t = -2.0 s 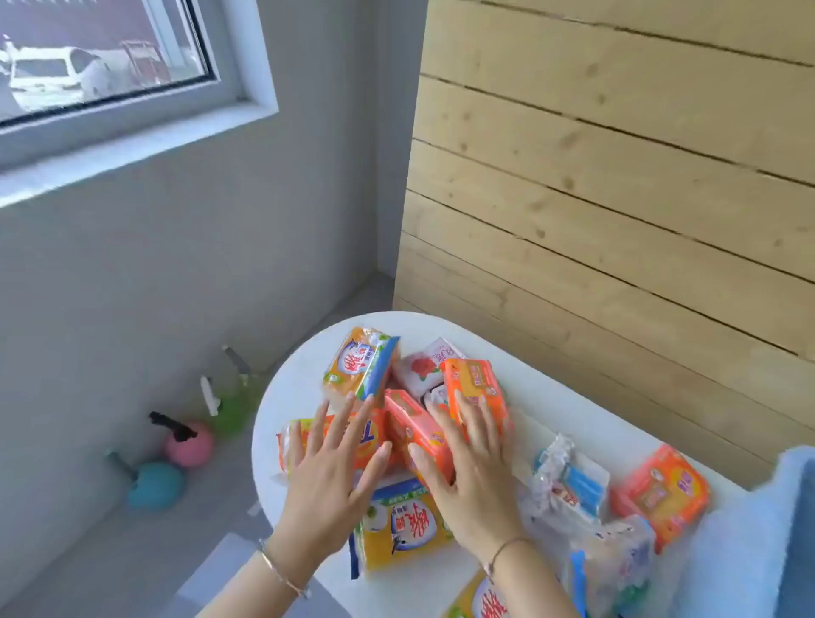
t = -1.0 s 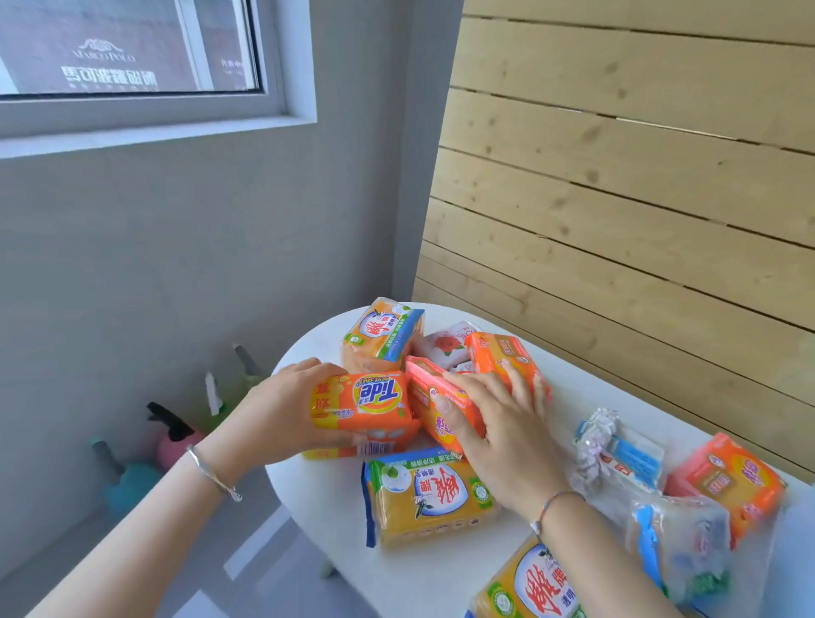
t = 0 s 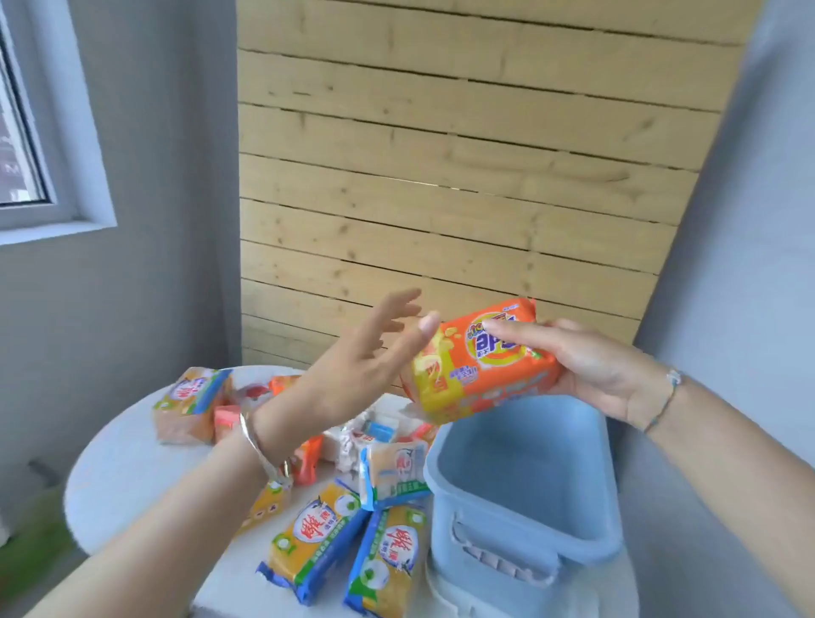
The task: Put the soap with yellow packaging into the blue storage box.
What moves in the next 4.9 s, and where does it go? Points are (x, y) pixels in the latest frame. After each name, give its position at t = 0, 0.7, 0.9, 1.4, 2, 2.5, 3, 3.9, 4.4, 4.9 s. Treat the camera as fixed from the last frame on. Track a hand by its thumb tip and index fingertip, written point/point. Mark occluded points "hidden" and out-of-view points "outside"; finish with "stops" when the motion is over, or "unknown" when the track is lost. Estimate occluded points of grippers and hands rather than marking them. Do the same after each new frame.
orange and yellow Tide soap pack: (481, 359) (499, 453) (492, 456) stops
thick yellow and blue soap pack: (192, 404) (192, 404) (192, 404) (192, 404) (192, 404) (192, 404) (192, 404) (192, 404) (207, 398) (195, 350)
left hand: (439, 323)/(432, 292) (471, 415)/(472, 400) (465, 422)/(464, 399) (465, 420)/(470, 402) (426, 358)/(435, 371) (460, 407)/(429, 429) (452, 389)/(437, 407) (251, 406)/(238, 390) (227, 400)/(197, 406) (208, 356)/(176, 360)
right hand: (490, 332)/(482, 349) (488, 431)/(484, 428) (478, 426)/(478, 431) (482, 429)/(478, 453) (507, 361)/(493, 369) (492, 335)/(459, 353) (491, 337)/(460, 357) (319, 379)/(308, 407) (254, 373)/(249, 396) (267, 338)/(262, 345)

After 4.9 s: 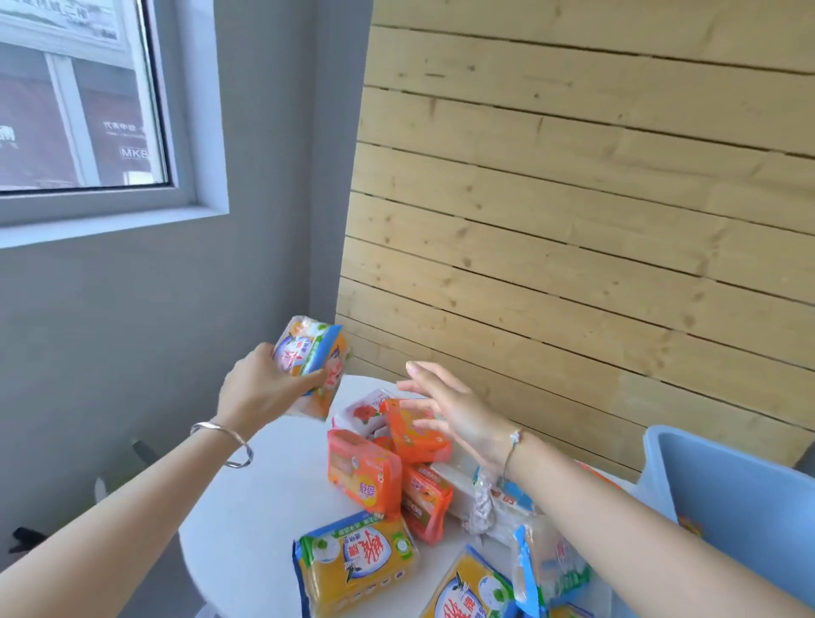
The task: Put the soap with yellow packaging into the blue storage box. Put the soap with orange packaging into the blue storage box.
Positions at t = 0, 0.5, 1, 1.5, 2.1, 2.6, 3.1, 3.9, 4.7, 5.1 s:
thick yellow and blue soap pack: (309, 362) (622, 368) (802, 544) (753, 585) outside (755, 608) outside (769, 592) stops
orange wrapped soap bar: (364, 471) (364, 471) (364, 471) (364, 471) (364, 471) (364, 471) (364, 471) (364, 471) (360, 479) (372, 437)
orange wrapped soap bar: (415, 429) (415, 429) (415, 429) (415, 429) (415, 429) (415, 429) (415, 429) (416, 427) (415, 422) (443, 396)
left hand: (327, 373)/(289, 371) (685, 418)/(585, 369) (730, 469)/(679, 446) (713, 491)/(663, 452) (719, 494)/(664, 451) (709, 494)/(662, 454) (708, 494)/(663, 456) (361, 433)/(325, 411) (352, 452)/(343, 461) (357, 390)/(365, 410)
right hand: (405, 365)/(395, 372) (621, 340)/(582, 357) (790, 493)/(759, 508) (736, 530)/(720, 551) (735, 595)/(740, 558) outside/(730, 555) outside/(723, 546) (433, 429)/(448, 422) (401, 430)/(417, 432) (459, 448)/(450, 388)

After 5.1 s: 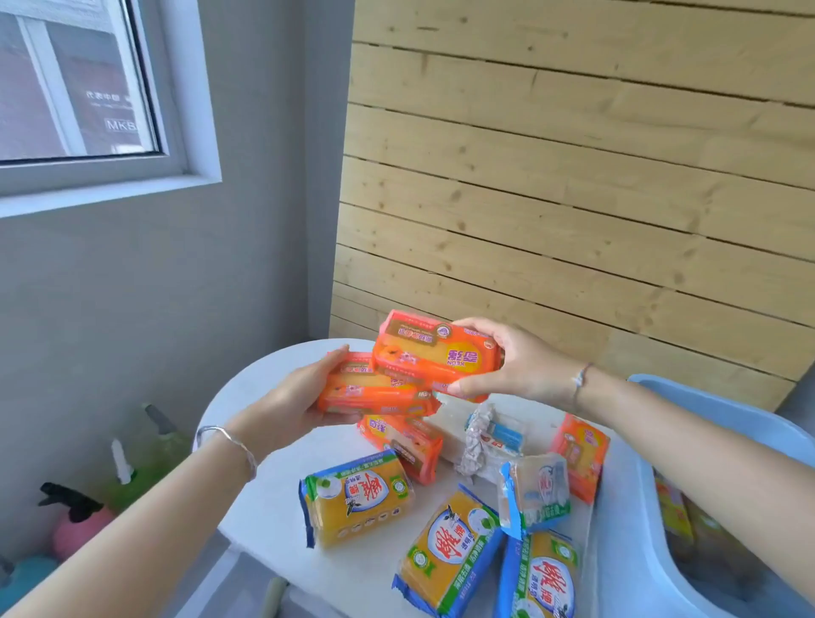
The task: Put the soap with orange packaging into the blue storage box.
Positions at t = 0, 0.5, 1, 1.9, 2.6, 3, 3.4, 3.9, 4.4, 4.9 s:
orange wrapped soap bar: (369, 389) (603, 443) (746, 503) (673, 587) (655, 583) hidden hidden hidden hidden hidden
orange wrapped soap bar: (436, 350) (596, 397) (790, 464) (664, 556) (647, 556) (651, 555) (656, 555) (663, 554) stops
left hand: (354, 346)/(362, 366) (568, 364)/(576, 382) (790, 428)/(715, 426) unknown
right hand: (449, 394)/(440, 340) (655, 422)/(619, 347) outside/(743, 452) (653, 546)/(631, 548) (652, 513)/(642, 548) unknown

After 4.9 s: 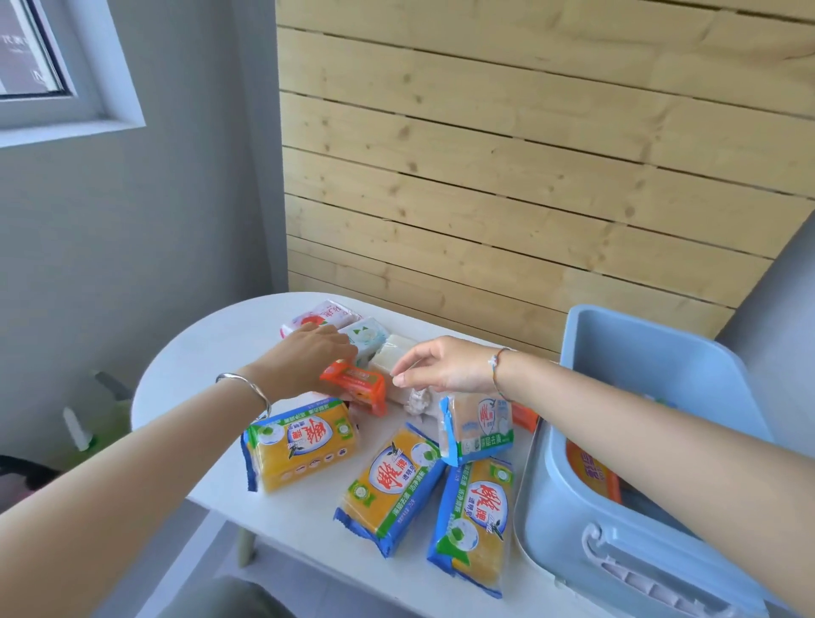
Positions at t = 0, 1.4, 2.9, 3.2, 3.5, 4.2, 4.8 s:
orange wrapped soap bar: (350, 380) (675, 488) (647, 509) stops
orange wrapped soap bar: (523, 415) (523, 415) (523, 415) (523, 415) (523, 415) (502, 361) (601, 283)
left hand: (350, 390)/(356, 360) (601, 364)/(578, 344) (459, 326)/(457, 329) (500, 357)/(484, 351) (486, 325)/(472, 350) (472, 306)/(472, 334) (589, 285)/(578, 306)
right hand: (390, 382)/(390, 377) (667, 458)/(671, 450) (523, 306)/(513, 312) (504, 303)/(525, 330) unknown

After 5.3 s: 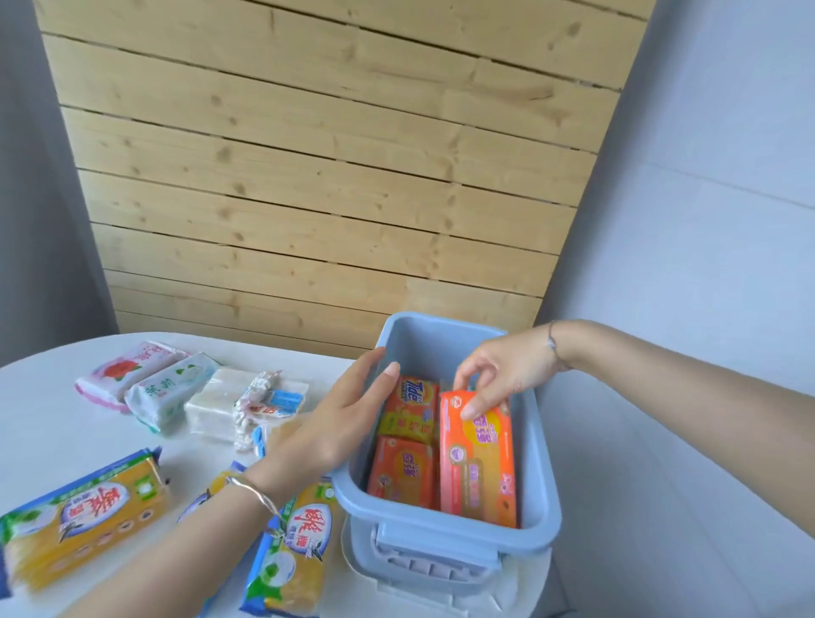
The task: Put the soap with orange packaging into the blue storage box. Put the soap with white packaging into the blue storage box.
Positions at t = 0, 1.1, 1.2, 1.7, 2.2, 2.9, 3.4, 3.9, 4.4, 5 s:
orange wrapped soap bar: (478, 456) (474, 491) (474, 491) (467, 484) stops
white soap in clear wrapper: (247, 406) (247, 406) (247, 406) (247, 406) (241, 406) (238, 333) (443, 322) (442, 380) (437, 380) (444, 378)
left hand: (394, 364)/(389, 340) (400, 374)/(396, 345) (397, 371)/(396, 346) (269, 376)/(280, 365) (173, 370)/(179, 355) (162, 304)/(180, 296) (365, 283)/(396, 288) (383, 363)/(380, 327) (387, 363)/(382, 327) (260, 369)/(259, 345)
right hand: (459, 415)/(458, 411) (469, 482)/(469, 494) (455, 484)/(455, 497) (376, 390)/(366, 388) (230, 430)/(258, 353) (232, 359)/(246, 289) (442, 353)/(423, 281) (439, 413)/(428, 337) (436, 390)/(441, 344) (342, 343)/(336, 310)

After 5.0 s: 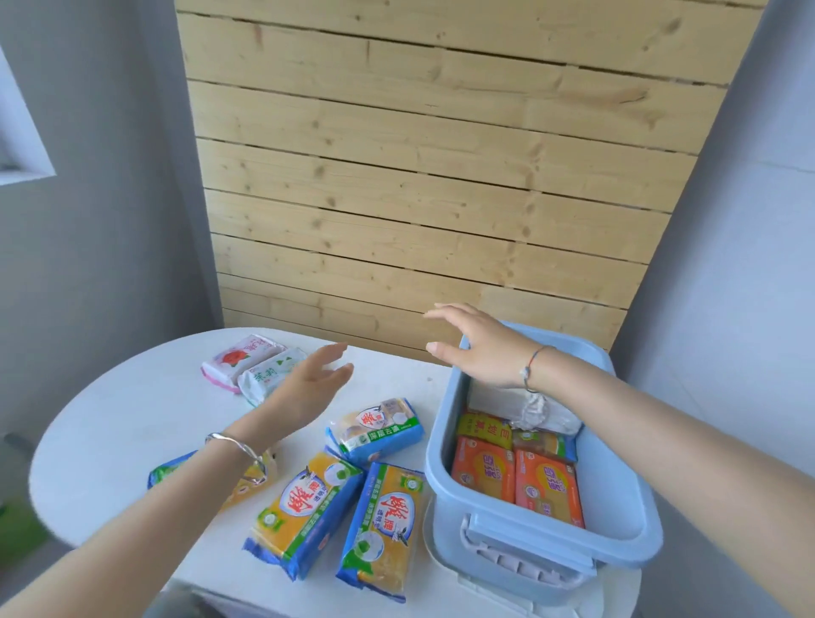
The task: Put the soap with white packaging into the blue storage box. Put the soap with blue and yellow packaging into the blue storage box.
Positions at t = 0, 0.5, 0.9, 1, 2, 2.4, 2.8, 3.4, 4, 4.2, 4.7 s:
pale soap in blue-edged wrapper: (374, 429) (374, 429) (355, 426) (356, 429) (491, 332) (479, 459) (484, 463) hidden hidden hidden hidden
yellow soap in blue-edged wrapper: (236, 474) (236, 474) (201, 476) (202, 478) (375, 379) (408, 382) (447, 381) (483, 447) stops
left hand: (348, 363)/(346, 341) (246, 384)/(230, 360) (273, 448)/(269, 414) (266, 465)/(260, 422) (412, 344)/(382, 340) (429, 339)/(395, 338) (478, 337)/(434, 338) (428, 337)/(431, 343) (373, 397)/(366, 390) (326, 463)/(303, 423) (316, 525)/(280, 497)
right hand: (425, 342)/(419, 312) (313, 414)/(309, 378) (367, 456)/(341, 415) (367, 459)/(348, 418) (465, 306)/(484, 291) (473, 438)/(488, 437) (495, 353)/(484, 367) (474, 413)/(492, 417) (472, 376)/(500, 373) (388, 358)/(387, 354) (318, 477)/(311, 492)

